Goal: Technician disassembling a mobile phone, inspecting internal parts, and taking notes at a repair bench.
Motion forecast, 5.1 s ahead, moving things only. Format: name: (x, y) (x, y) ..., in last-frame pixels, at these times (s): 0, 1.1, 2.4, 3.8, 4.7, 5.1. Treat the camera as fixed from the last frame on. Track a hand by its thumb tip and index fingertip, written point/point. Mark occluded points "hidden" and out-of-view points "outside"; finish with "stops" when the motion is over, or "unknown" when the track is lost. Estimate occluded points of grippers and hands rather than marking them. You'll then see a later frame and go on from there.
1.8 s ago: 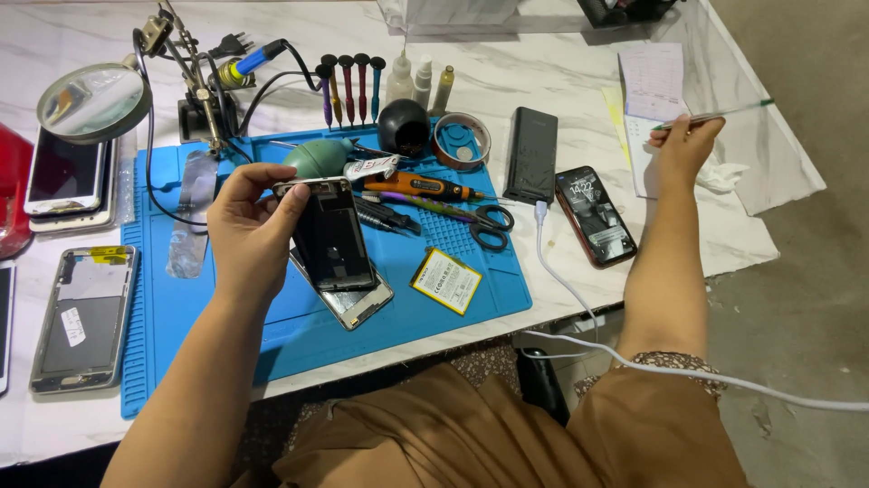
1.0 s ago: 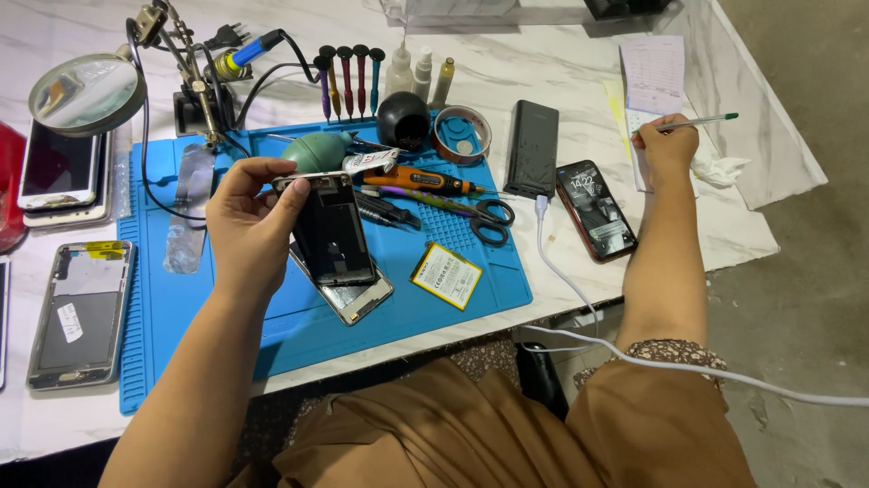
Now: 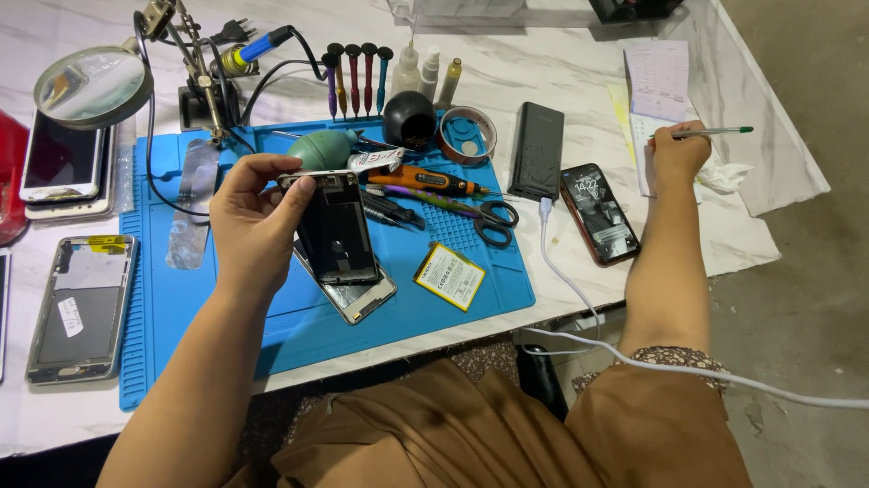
pen with green cap: (705, 131) (703, 133) (702, 130) (706, 133) (728, 148) (753, 121)
right hand: (660, 135)/(663, 133) (655, 138)/(660, 135) (657, 139)/(659, 137) (659, 139)/(661, 136) (698, 151)/(709, 137) (728, 144)/(718, 145)

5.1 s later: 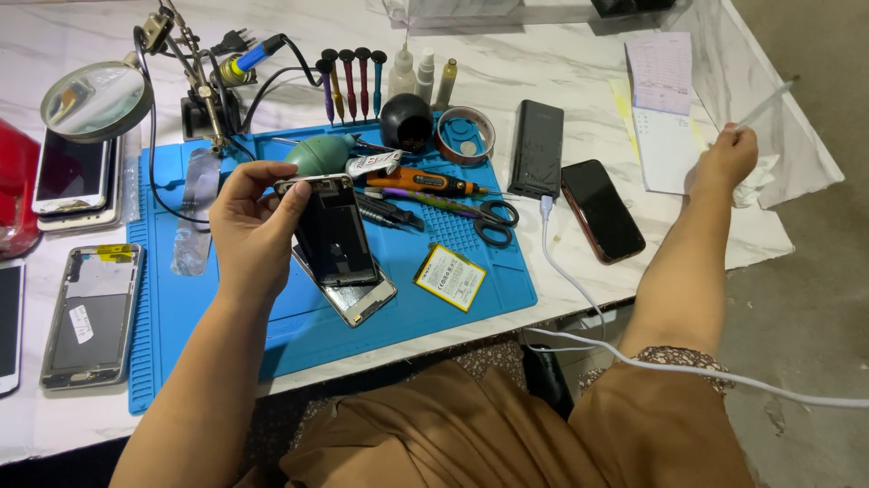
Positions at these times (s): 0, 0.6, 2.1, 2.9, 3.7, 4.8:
pen with green cap: (758, 111) (721, 115) (736, 134) stops
right hand: (733, 136)/(723, 137) (715, 148)/(713, 149) (695, 138)/(700, 133) (691, 136)/(694, 132) (697, 136)/(698, 131) (704, 138)/(703, 131)

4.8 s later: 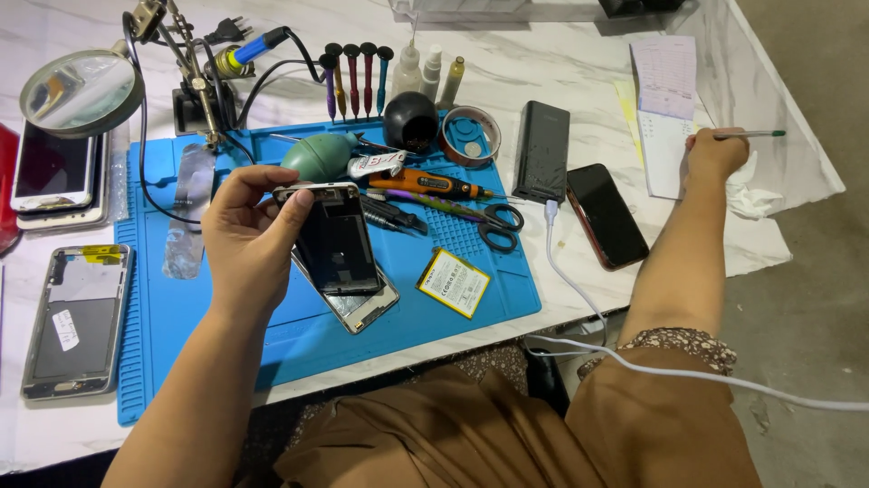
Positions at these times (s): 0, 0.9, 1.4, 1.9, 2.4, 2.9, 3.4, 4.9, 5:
opened black phone chassis: (334, 239) (338, 226) (349, 237) (320, 255) (278, 278) (288, 241) (289, 234) (203, 204) (204, 203)
left hand: (306, 193)/(290, 179) (290, 180)/(284, 174) (313, 186)/(310, 178) (277, 174)/(290, 171) (243, 175)/(265, 150) (159, 174)/(273, 132) (165, 178)/(277, 137) (72, 186)/(180, 117) (73, 187)/(183, 117)

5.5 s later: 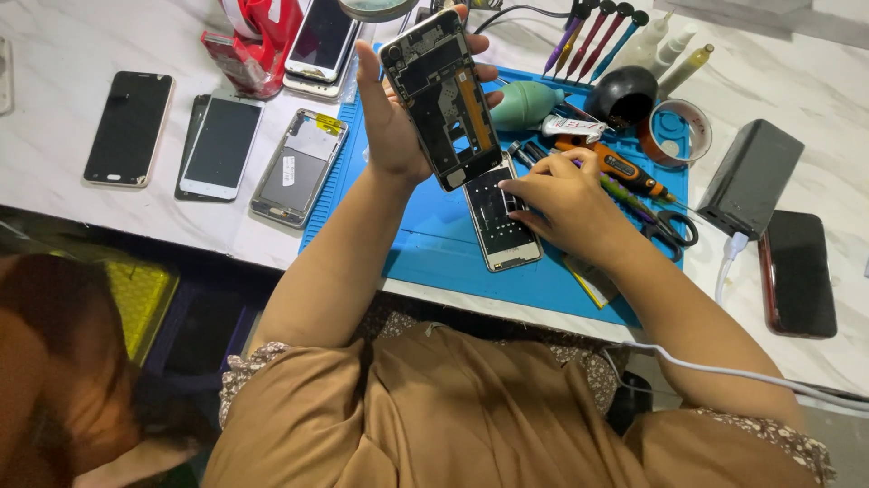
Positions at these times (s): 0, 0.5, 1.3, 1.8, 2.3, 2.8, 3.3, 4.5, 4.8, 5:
opened black phone chassis: (441, 100) (345, 56) (431, 89) (448, 105) (464, 119) (512, 162) (540, 180) (554, 184) stops
yellow-edged phone battery: (592, 283) (592, 283) (595, 268) (579, 267) (589, 264) (570, 200) (541, 199) (565, 205) stops
small silver rectangular bracket: (512, 201) (550, 177) (513, 223) stops
left hand: (357, 50)/(462, 16) (235, 49)/outside (347, 48)/(455, 27) (379, 45)/(473, 25) (398, 52)/(489, 36) (465, 85)/(538, 69) (497, 115)/(564, 98) (564, 180)/(574, 147) (558, 174)/(565, 143) (559, 174)/(567, 142)
right hand: (514, 212)/(505, 190) (564, 173)/(549, 168) (578, 301)/(596, 237) (583, 295)/(562, 226) (583, 264)/(563, 241) (589, 187)/(595, 176) (557, 183)/(599, 147) (580, 155)/(581, 167) (590, 152)/(586, 163) (579, 156)/(580, 161)

